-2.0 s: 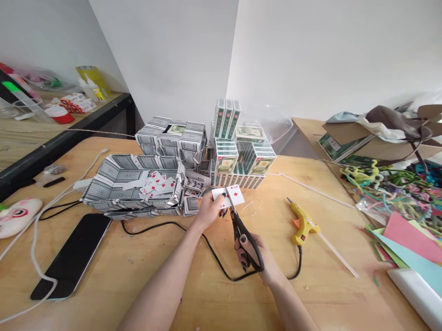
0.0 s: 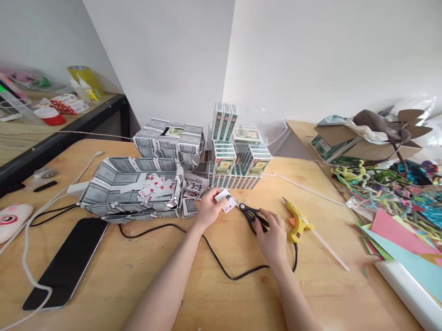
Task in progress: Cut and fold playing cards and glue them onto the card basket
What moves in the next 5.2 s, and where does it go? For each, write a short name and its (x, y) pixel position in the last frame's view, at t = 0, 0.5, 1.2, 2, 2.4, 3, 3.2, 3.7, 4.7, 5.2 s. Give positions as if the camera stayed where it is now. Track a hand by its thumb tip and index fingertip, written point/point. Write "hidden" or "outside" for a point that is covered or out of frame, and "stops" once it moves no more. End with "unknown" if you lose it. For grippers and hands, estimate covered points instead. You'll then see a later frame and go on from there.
black-handled scissors: (251, 214) (266, 212) stops
playing card piece with diamonds: (221, 196) (221, 195) (226, 201) (230, 204) (232, 204) (236, 206) (237, 205) (237, 206) (239, 205) (232, 203)
five of diamonds card half: (229, 205) (227, 203) (213, 188) (223, 201) (219, 200) (225, 222) stops
left hand: (229, 199)/(228, 197) (228, 197)/(226, 196) (213, 189)/(219, 193) (217, 196)/(217, 208) (212, 197)/(214, 196) (224, 202)/(231, 197) (225, 202)/(228, 198) (224, 203)/(227, 201) (225, 199)/(229, 196) (223, 197)/(230, 196)
right hand: (260, 220)/(260, 211) (232, 200)/(230, 200) (236, 200)/(234, 205) (232, 202)/(232, 209) (242, 199)/(240, 204) (244, 198)/(244, 204) (245, 198)/(244, 204) (244, 198)/(243, 203) (244, 198)/(243, 204) (238, 206)/(239, 192)

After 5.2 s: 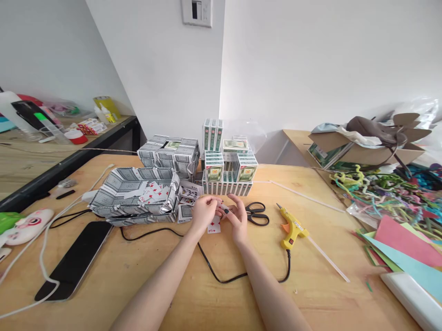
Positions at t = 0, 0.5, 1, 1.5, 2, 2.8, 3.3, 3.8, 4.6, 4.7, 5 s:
left hand: (215, 203)/(222, 202) (222, 206)/(220, 203) (210, 200)/(214, 202) (217, 205)/(219, 207) (206, 200)/(209, 204) (213, 202)/(215, 198) (223, 209)/(225, 194) (218, 210)/(219, 195) (219, 207)/(220, 198) stops
right hand: (227, 210)/(230, 197) (230, 208)/(226, 209) (233, 206)/(231, 212) (228, 206)/(227, 208) (226, 207)/(226, 215) (226, 207)/(224, 211) (228, 207)/(228, 210) (224, 213)/(225, 200) (221, 211)/(222, 207) (223, 210)/(223, 208) (223, 209)/(230, 201)

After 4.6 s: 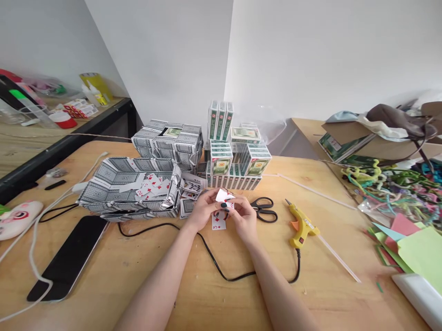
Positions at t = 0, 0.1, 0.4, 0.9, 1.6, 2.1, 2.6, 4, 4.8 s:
left hand: (226, 205)/(227, 193) (227, 204)/(226, 193) (228, 202)/(226, 197) (228, 198)/(229, 195) (226, 197)/(228, 195) (226, 196)/(228, 196) (226, 196)/(229, 195) (226, 198)/(229, 196) (226, 199)/(228, 200)
right hand: (228, 208)/(229, 203) (230, 207)/(230, 204) (231, 206)/(237, 197) (234, 201)/(233, 203) (233, 203)/(233, 202) (233, 202)/(232, 203) (233, 202)/(232, 203) (230, 203)/(226, 206) (227, 205)/(223, 210)

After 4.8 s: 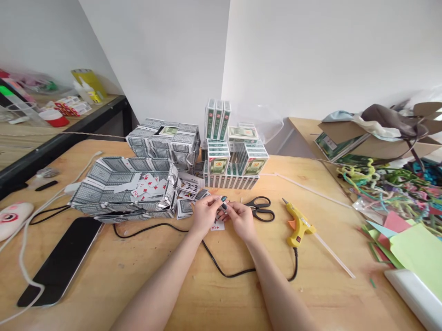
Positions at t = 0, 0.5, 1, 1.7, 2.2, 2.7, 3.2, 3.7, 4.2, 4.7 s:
left hand: (223, 199)/(225, 200) (223, 197)/(225, 197) (225, 200)/(227, 201) (228, 200)/(224, 209) (222, 198)/(219, 208) (223, 200)/(222, 210) (222, 199)/(221, 206) (223, 193)/(226, 197) (223, 193)/(228, 191) (229, 199)/(234, 198)
right hand: (224, 205)/(220, 210) (223, 208)/(221, 216) (222, 211)/(220, 220) (224, 208)/(221, 215) (220, 211)/(218, 218) (224, 207)/(224, 215) (222, 207)/(220, 211) (225, 203)/(218, 210) (226, 204)/(224, 203) (225, 202)/(223, 213)

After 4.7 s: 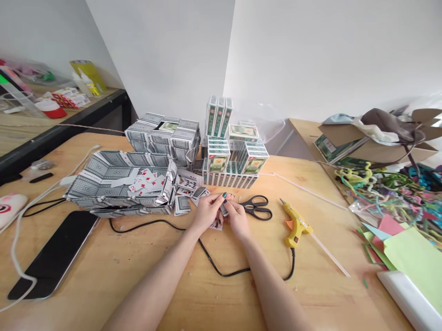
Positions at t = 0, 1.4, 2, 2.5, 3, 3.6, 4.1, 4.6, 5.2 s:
playing card piece with diamonds: (224, 208) (225, 199) (229, 201) (228, 200) (227, 199) (225, 199) (226, 202) (222, 200) (221, 204)
left hand: (227, 197)/(232, 196) (220, 195)/(223, 193) (224, 202)/(227, 198) (224, 205)/(229, 197) (223, 201)/(226, 198) (222, 201)/(225, 198) (219, 198)/(222, 199) (217, 193)/(217, 194) (218, 191)/(220, 191)
right hand: (224, 200)/(221, 211) (228, 201)/(222, 202) (235, 201)/(228, 198) (232, 202)/(229, 195) (233, 202)/(227, 196) (230, 203)/(224, 197) (235, 202)/(229, 200) (227, 202)/(223, 198) (229, 202)/(223, 198)

